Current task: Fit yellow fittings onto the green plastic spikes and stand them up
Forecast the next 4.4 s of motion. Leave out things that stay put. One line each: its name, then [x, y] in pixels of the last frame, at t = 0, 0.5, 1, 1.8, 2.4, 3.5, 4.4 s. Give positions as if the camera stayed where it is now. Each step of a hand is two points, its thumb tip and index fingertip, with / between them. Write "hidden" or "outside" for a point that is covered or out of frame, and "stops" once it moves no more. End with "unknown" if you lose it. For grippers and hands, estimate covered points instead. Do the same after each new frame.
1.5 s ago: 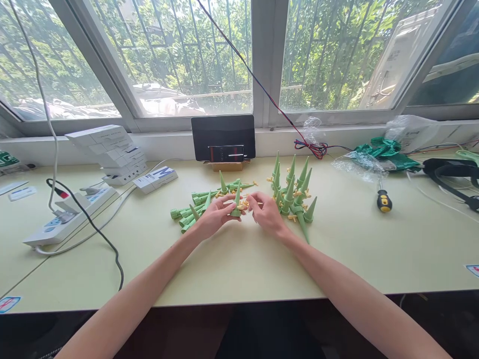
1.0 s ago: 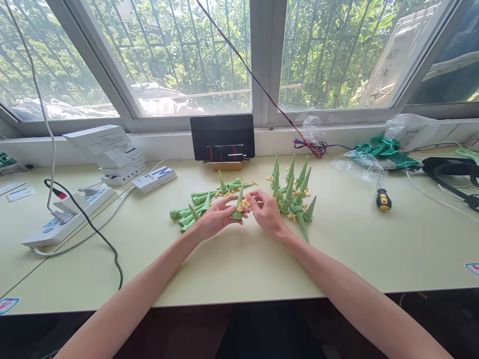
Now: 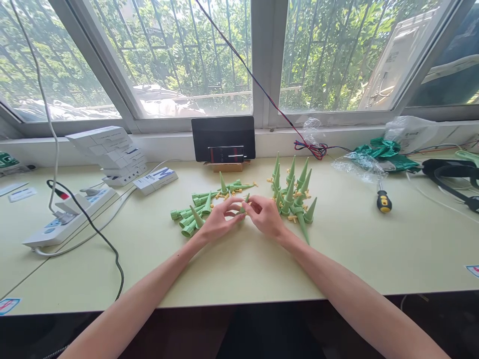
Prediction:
green plastic spike: [245, 204] [247, 202] [246, 204] [254, 185] hidden [266, 198] [265, 190]
left hand: [246, 215]/[247, 202] [245, 216]/[247, 203] [244, 217]/[248, 205] [238, 211]/[244, 209] [237, 212]/[245, 211] [237, 212]/[245, 212] [240, 221]/[248, 221]
right hand: [244, 204]/[250, 212] [246, 205]/[255, 214] [244, 207]/[252, 216] [257, 182]/[259, 185] [259, 186]/[255, 184] [261, 185]/[257, 182] [236, 190]/[235, 187]

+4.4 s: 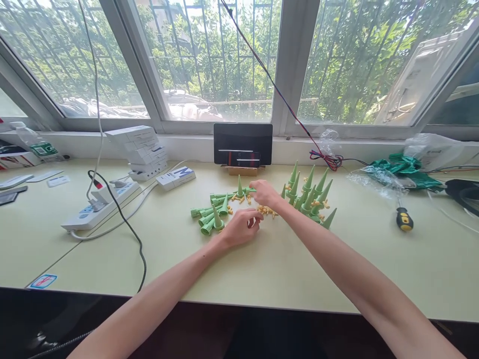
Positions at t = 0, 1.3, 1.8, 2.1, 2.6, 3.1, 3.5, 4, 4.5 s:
green plastic spike: [251, 190] [248, 192] [255, 196] [249, 208] [253, 207] [254, 198] stops
left hand: [255, 223]/[263, 223] [255, 223]/[263, 224] [248, 200]/[251, 203] [249, 196]/[255, 206] [252, 198]/[252, 202] [249, 196]/[246, 196] [252, 201]/[250, 200] stops
right hand: [252, 193]/[250, 190] [246, 190]/[250, 192] [258, 198]/[253, 187] [251, 213]/[243, 205] [252, 212]/[247, 201] [263, 209]/[257, 203] [261, 216]/[253, 215] [260, 216]/[253, 215] [256, 220]/[252, 218]

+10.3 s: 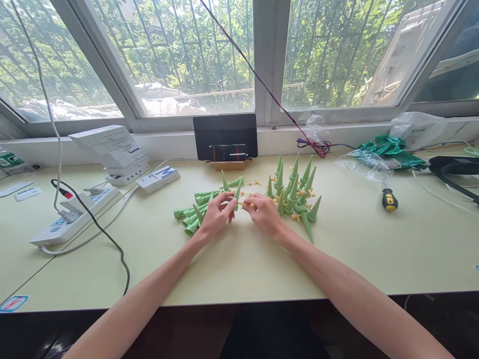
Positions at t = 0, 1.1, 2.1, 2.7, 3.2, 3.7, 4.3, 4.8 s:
left hand: [238, 199]/[238, 197] [240, 201]/[239, 196] [239, 199]/[239, 195] [238, 198]/[239, 196] [240, 200]/[239, 196] [240, 201]/[241, 195] [244, 208]/[242, 193] [243, 207]/[241, 193]
right hand: [244, 205]/[241, 207] [245, 205]/[247, 213] [245, 201]/[245, 213] [243, 203]/[242, 205] [245, 203]/[248, 214] [243, 203]/[246, 213] stops

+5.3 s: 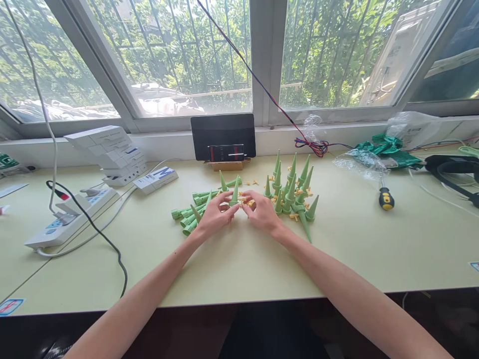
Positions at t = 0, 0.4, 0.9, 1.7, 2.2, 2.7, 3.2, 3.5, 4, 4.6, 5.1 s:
right hand: [243, 205]/[240, 197] [243, 204]/[238, 199] [243, 203]/[238, 199] [245, 203]/[238, 201] [244, 202]/[239, 206] [243, 202]/[243, 207] [242, 202]/[246, 205] [241, 201]/[248, 202] [242, 197]/[247, 202] [242, 203]/[247, 204] [243, 204]/[246, 206]

